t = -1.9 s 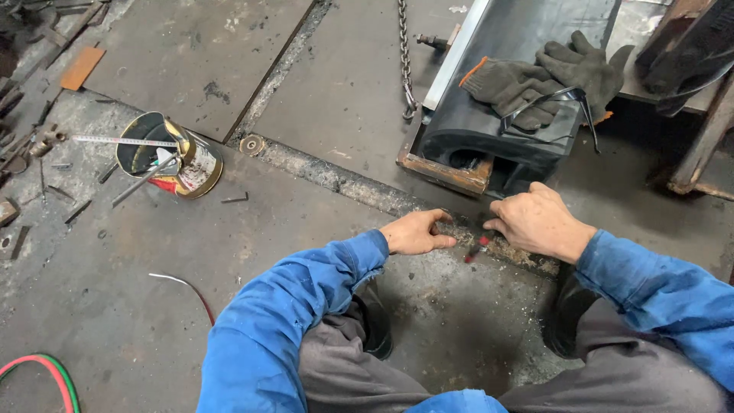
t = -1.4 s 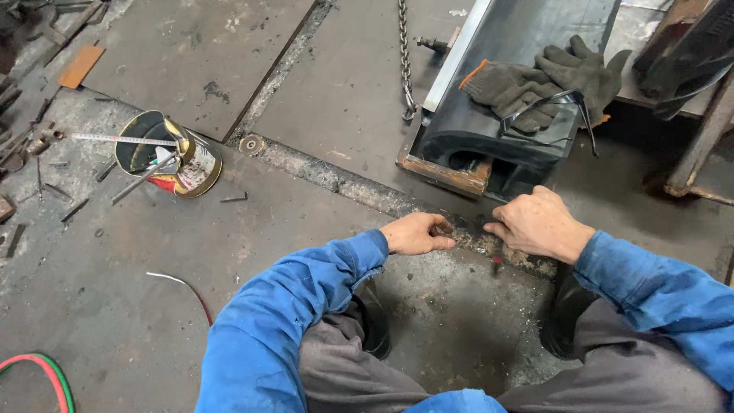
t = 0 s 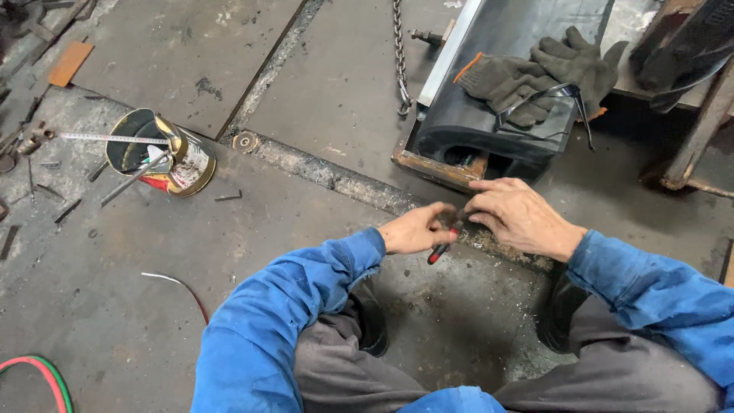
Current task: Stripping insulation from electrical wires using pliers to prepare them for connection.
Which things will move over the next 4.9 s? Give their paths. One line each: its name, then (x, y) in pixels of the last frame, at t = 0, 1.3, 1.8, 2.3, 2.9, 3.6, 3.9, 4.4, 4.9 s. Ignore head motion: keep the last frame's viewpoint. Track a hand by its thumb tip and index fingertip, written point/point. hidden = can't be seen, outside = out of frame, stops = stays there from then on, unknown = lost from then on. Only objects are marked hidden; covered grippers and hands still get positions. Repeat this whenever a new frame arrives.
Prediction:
small pliers with red and black handles: (451, 234) (460, 229) (459, 230) (466, 228) (464, 222) (471, 239) (478, 238) (467, 237) (468, 225)
left hand: (455, 238)/(455, 210) (451, 224)/(445, 213) (449, 225)/(448, 205) (459, 234)/(470, 224) (465, 216)/(454, 205) (461, 241)/(455, 226) (467, 245)/(475, 228) (467, 240)/(476, 217) (469, 228)/(457, 225)
right hand: (474, 221)/(470, 210) (482, 225)/(473, 190) (480, 227)/(472, 193) (475, 242)/(463, 212) (475, 236)/(480, 222) (478, 241)/(468, 220) (474, 253)/(452, 224) (476, 240)/(477, 221) (467, 248)/(459, 223)

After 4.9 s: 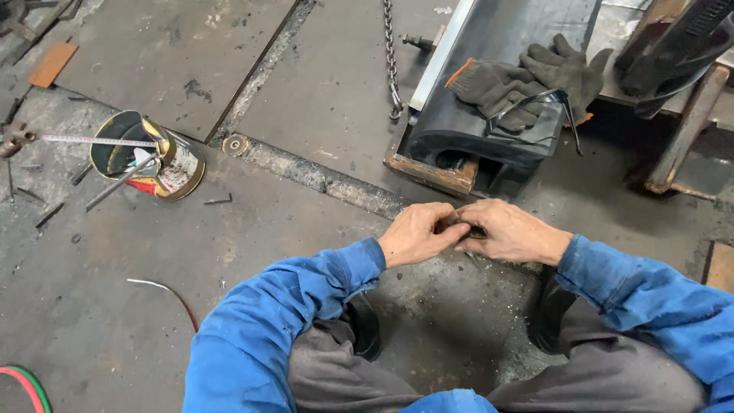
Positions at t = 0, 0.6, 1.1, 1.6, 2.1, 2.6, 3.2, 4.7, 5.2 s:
small pliers with red and black handles: (461, 227) (464, 240) (457, 261) (456, 229) (471, 228) (475, 251) (468, 211) (472, 236) (482, 267)
left hand: (462, 230)/(450, 227) (459, 254)/(456, 242) (468, 241)/(455, 225) (457, 238)/(463, 222) (452, 243)/(470, 228) (466, 231)/(475, 214) (473, 221)/(465, 214) (476, 228)/(478, 214) (485, 233)/(476, 217)
right hand: (460, 250)/(453, 225) (462, 260)/(437, 239) (466, 245)/(455, 225) (465, 246)/(454, 227) (459, 244)/(448, 215) (473, 225)/(471, 213) (469, 234)/(468, 220) (476, 239)/(464, 225) (471, 237)/(469, 221)

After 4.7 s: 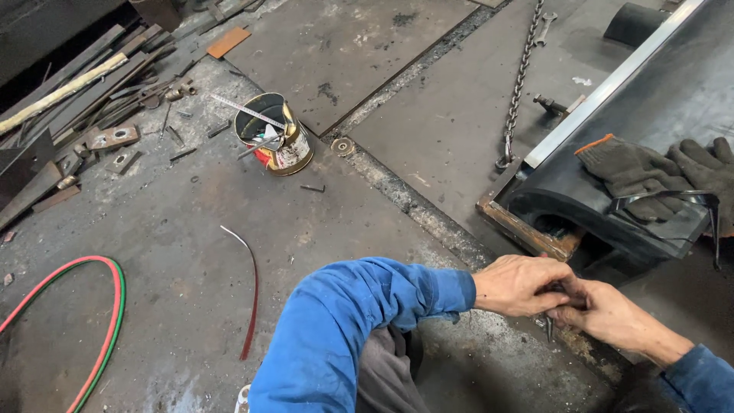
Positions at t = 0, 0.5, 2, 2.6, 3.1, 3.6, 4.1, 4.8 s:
small pliers with red and black handles: (552, 310) (554, 344) (545, 298) (541, 293) (539, 290) (528, 316) (538, 316) (549, 320)
left hand: (563, 302)/(569, 289) (573, 310)/(565, 291) (540, 293)/(527, 290) (534, 286)/(520, 285) (530, 277)/(520, 265) (530, 306)/(536, 295) (547, 292)/(544, 287) (544, 279)/(528, 283)
right hand: (552, 315)/(542, 296) (549, 310)/(550, 294) (554, 284)/(558, 261) (559, 296)/(556, 284) (551, 313)/(546, 279) (546, 324)/(541, 297) (539, 314)/(523, 294) (540, 303)/(533, 300)

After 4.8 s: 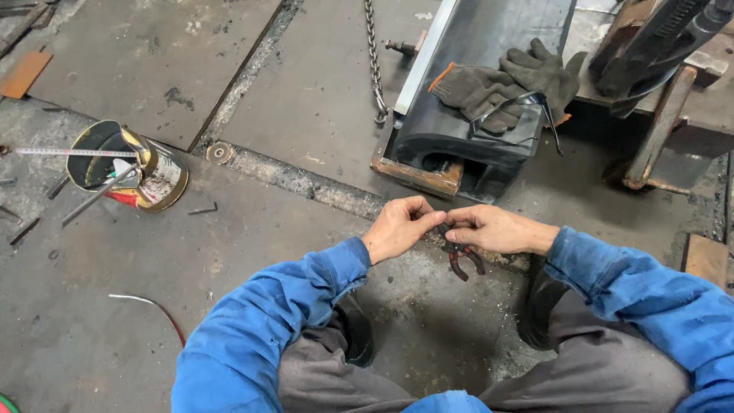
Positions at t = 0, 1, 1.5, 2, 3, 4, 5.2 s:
small pliers with red and black handles: (459, 249) (465, 250) (465, 240) (471, 245) (475, 248) (475, 244) (456, 248)

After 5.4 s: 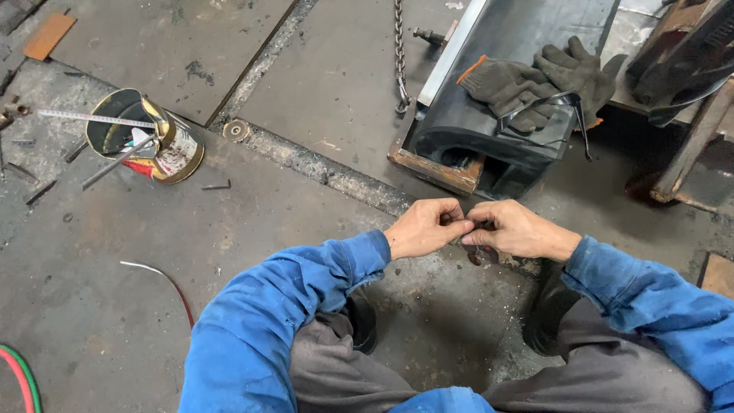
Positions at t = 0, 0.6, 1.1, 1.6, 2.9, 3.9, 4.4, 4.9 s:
small pliers with red and black handles: (478, 244) (470, 247) (470, 251) (469, 253) (469, 258) (477, 253) (475, 254) (471, 247)
right hand: (466, 241)/(468, 238) (462, 247)/(469, 233) (462, 249)/(463, 238) (464, 252)/(472, 240) (462, 250)/(470, 241) (467, 251)/(470, 240) (463, 249)/(485, 242) (466, 252)/(465, 245)

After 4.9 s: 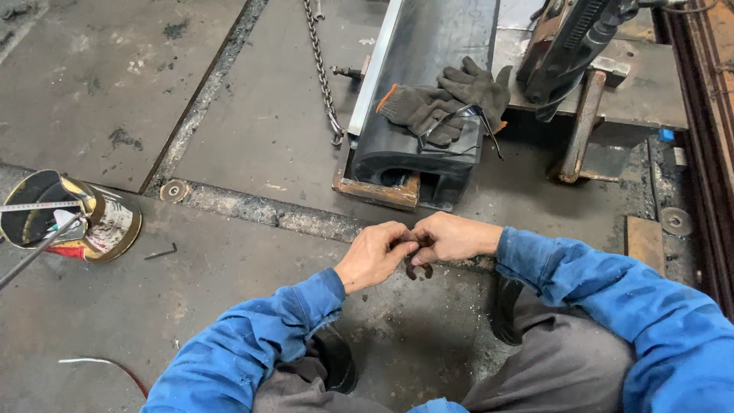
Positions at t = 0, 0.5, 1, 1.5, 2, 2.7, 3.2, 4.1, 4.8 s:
small pliers with red and black handles: (417, 258) (427, 268) (418, 262) (424, 264) (419, 264) (415, 265) (411, 255) (414, 255) (406, 234)
left hand: (413, 247)/(408, 243) (413, 241)/(403, 242) (414, 247)/(409, 242) (412, 241)/(405, 239) (411, 243)/(410, 236) (413, 244)/(407, 238) (413, 244)/(406, 239) (414, 248)/(405, 243) (409, 253)/(395, 253)
right hand: (414, 264)/(413, 257) (412, 267)/(424, 252) (416, 267)/(408, 259) (411, 264)/(413, 250) (412, 263)/(409, 258) (413, 263)/(408, 252) (414, 259)/(403, 250) (417, 261)/(406, 253) (410, 219)/(414, 223)

